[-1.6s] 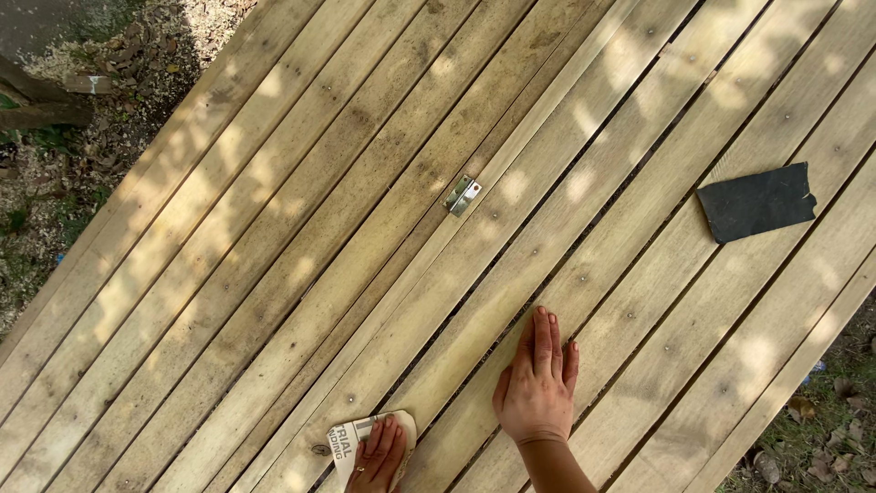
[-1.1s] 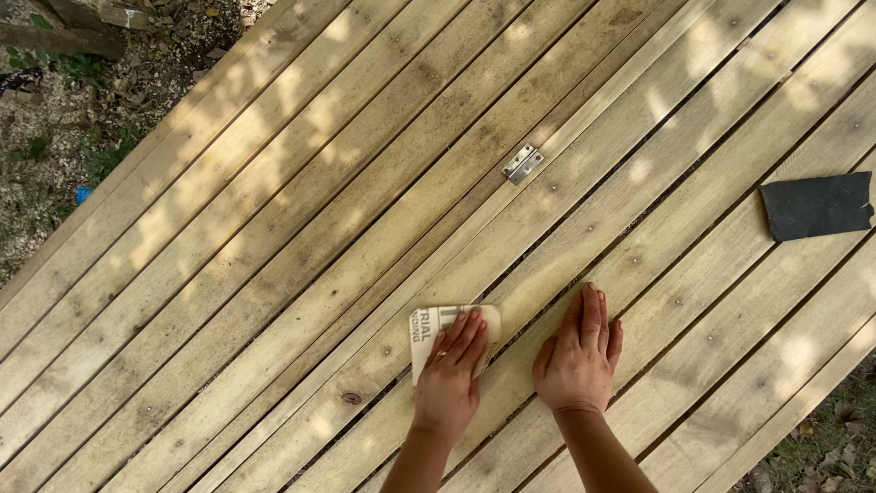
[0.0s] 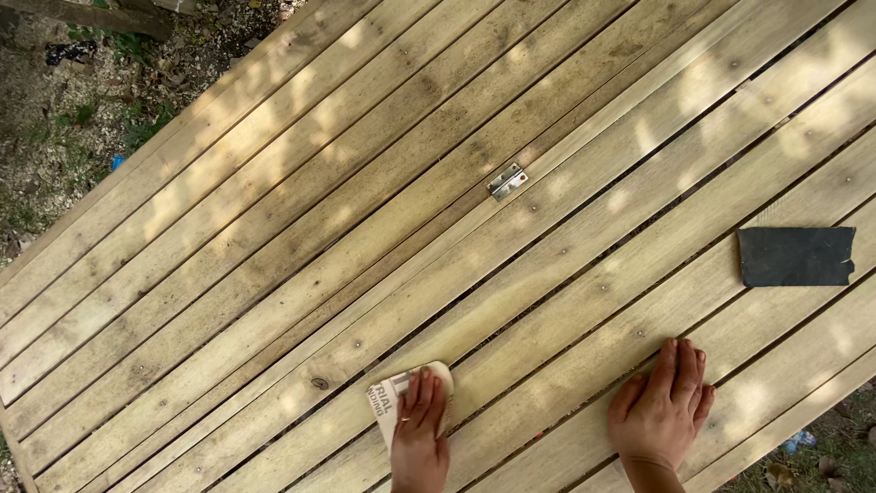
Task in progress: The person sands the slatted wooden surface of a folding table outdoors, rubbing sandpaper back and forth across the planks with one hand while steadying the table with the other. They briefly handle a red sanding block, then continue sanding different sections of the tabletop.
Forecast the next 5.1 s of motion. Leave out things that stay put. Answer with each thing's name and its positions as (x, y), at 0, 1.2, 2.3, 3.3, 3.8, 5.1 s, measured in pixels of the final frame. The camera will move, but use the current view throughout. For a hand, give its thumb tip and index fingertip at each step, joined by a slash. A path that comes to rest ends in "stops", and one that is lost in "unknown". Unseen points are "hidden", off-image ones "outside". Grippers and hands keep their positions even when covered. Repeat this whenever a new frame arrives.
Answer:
red sandpaper sheet with printed beige back: (408, 403) (376, 385) (504, 257) (382, 373) (368, 310) (271, 359)
left hand: (443, 410)/(441, 373) (409, 390)/(404, 357) (525, 271)/(520, 232) (333, 375)/(342, 364) (216, 454)/(191, 442) (212, 441)/(182, 429)
right hand: (638, 377)/(670, 342) (639, 367)/(671, 331) (642, 366)/(673, 330) (394, 364)/(400, 319) (334, 336)/(324, 294) (290, 393)/(257, 385)

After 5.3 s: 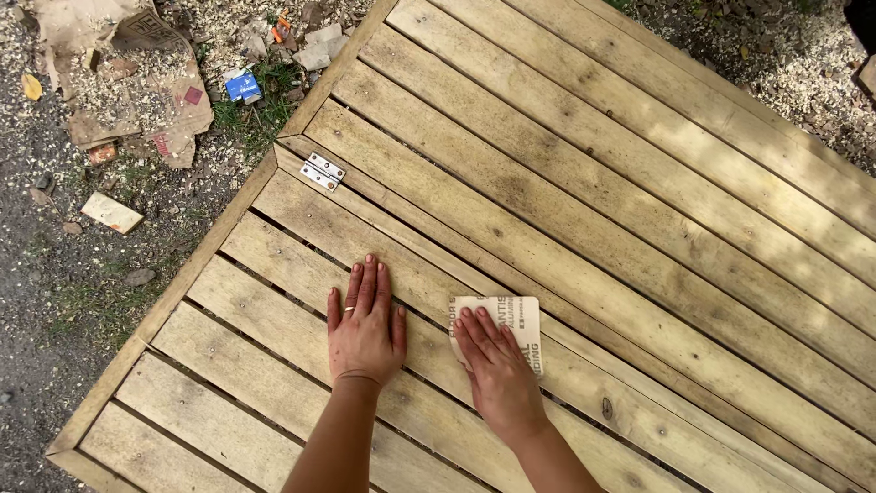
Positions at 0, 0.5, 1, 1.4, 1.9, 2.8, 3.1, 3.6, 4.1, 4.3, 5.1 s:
red sandpaper sheet with printed beige back: (497, 334) (508, 338) (518, 370) (480, 313) (494, 333) (471, 260) (578, 364) (463, 255) (512, 281) (489, 260) (598, 337)
left hand: (399, 308)/(381, 262) (401, 307)/(385, 261) (401, 307)/(384, 261) (399, 305)/(382, 259) (391, 301)/(379, 255) (407, 305)/(402, 263) (438, 319)/(413, 278) (446, 325)/(414, 290) stops
right hand: (470, 363)/(463, 325) (469, 355)/(466, 315) (477, 382)/(476, 341) (447, 339)/(444, 300) (460, 364)/(453, 321) (443, 291)/(439, 263) (544, 393)/(536, 351) (440, 288)/(428, 258) (490, 310)/(467, 285) (482, 300)/(456, 273) (576, 371)/(543, 333)

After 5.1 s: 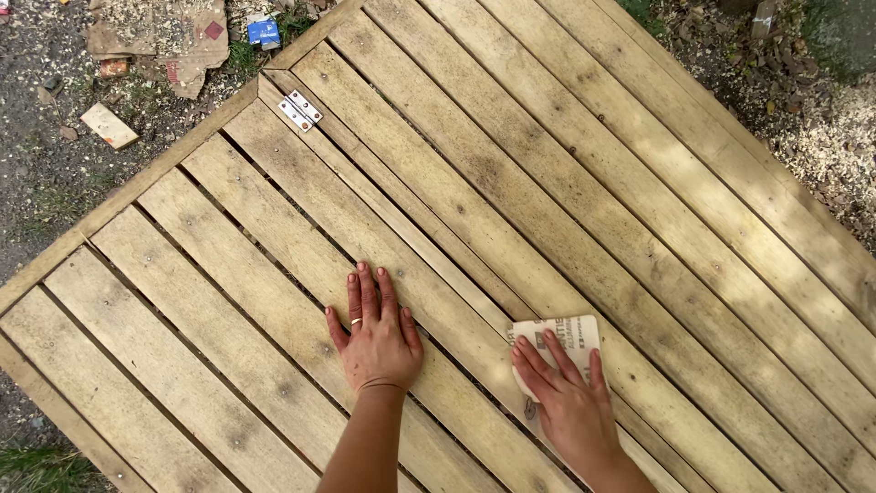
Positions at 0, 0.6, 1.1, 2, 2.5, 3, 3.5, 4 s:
red sandpaper sheet with printed beige back: (557, 356) (517, 320) (451, 243) (551, 431) (450, 297) outside outside outside
left hand: (401, 311)/(381, 268) (399, 313)/(379, 270) (399, 315)/(379, 272) (381, 310)/(360, 272) (378, 313)/(356, 275) (433, 369)/(433, 322) (492, 430)/(503, 387) (468, 430)/(491, 390)
right hand: (528, 385)/(503, 340) (493, 364)/(468, 326) (425, 273)/(417, 244) (523, 462)/(514, 420) (422, 327)/(423, 294) outside outside outside

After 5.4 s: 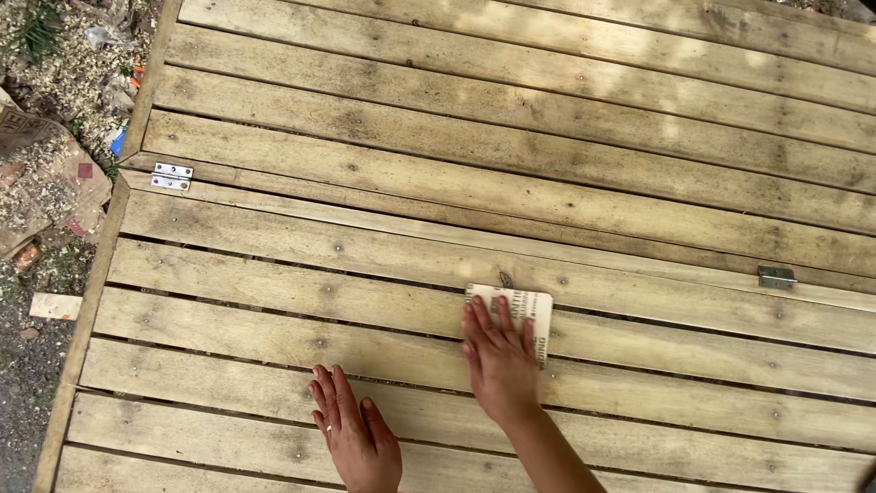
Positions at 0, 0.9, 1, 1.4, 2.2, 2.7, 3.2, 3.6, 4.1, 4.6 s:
red sandpaper sheet with printed beige back: (508, 325) (372, 271) (418, 279) (397, 269) (393, 267) (372, 242) (419, 227) (517, 235) (465, 234) (356, 224)
left hand: (365, 400)/(337, 365) (371, 340)/(334, 317) (369, 337)/(332, 314) (365, 331)/(329, 307) (362, 333)/(326, 310) stops
right hand: (474, 338)/(474, 306) (367, 312)/(344, 284) (409, 319)/(383, 291) (395, 310)/(365, 288) (390, 309)/(353, 288) (376, 283)/(348, 266) (432, 269)/(394, 263) (522, 276)/(477, 267) (473, 277)/(429, 265) (362, 266)/(339, 255)

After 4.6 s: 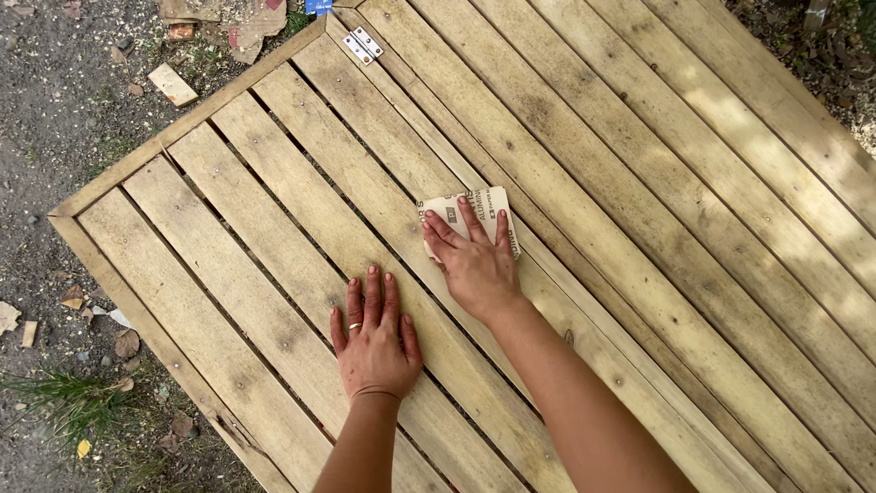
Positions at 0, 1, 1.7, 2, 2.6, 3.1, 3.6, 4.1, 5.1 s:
red sandpaper sheet with printed beige back: (468, 226) (589, 420) outside (537, 402) outside outside (559, 352) (601, 390) (566, 484)
left hand: (403, 318)/(388, 273) (405, 321)/(390, 275) (387, 328)/(375, 282) (404, 349)/(390, 299) (541, 472)/(524, 419) (536, 470)/(525, 416) (535, 469)/(522, 415) (538, 469)/(525, 415) (454, 458)/(443, 408)
right hand: (447, 265)/(434, 240) (541, 438)/(534, 390) outside (505, 405)/(521, 375) outside outside (542, 404)/(524, 365) (576, 434)/(549, 396) outside/(527, 472)

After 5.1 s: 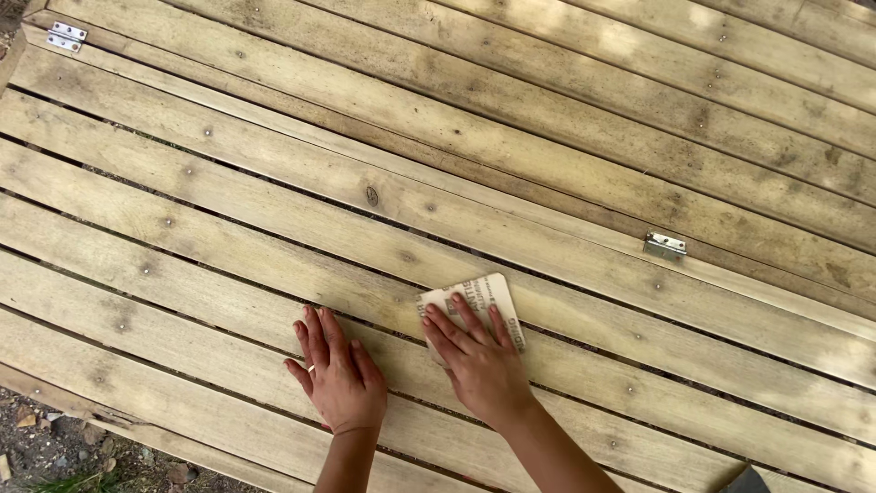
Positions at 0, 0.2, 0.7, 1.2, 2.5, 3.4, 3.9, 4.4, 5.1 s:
red sandpaper sheet with printed beige back: (471, 316) (661, 400) (481, 279) (472, 262) (468, 337) (84, 260) (213, 232) (45, 117) (61, 114)
left hand: (356, 341)/(327, 306) (355, 332)/(324, 299) (354, 331)/(324, 298) (351, 325)/(320, 293) (344, 327)/(324, 290) (91, 262)/(111, 243) (234, 257)/(228, 203) (117, 135)/(103, 93) (92, 145)/(86, 100)
right hand: (452, 362)/(430, 323) (611, 421)/(598, 376) (472, 336)/(442, 309) (483, 319)/(445, 303) (454, 395)/(425, 358) (90, 214)/(98, 227) (360, 182)/(376, 154) (356, 202)/(370, 173) (359, 200)/(371, 170)

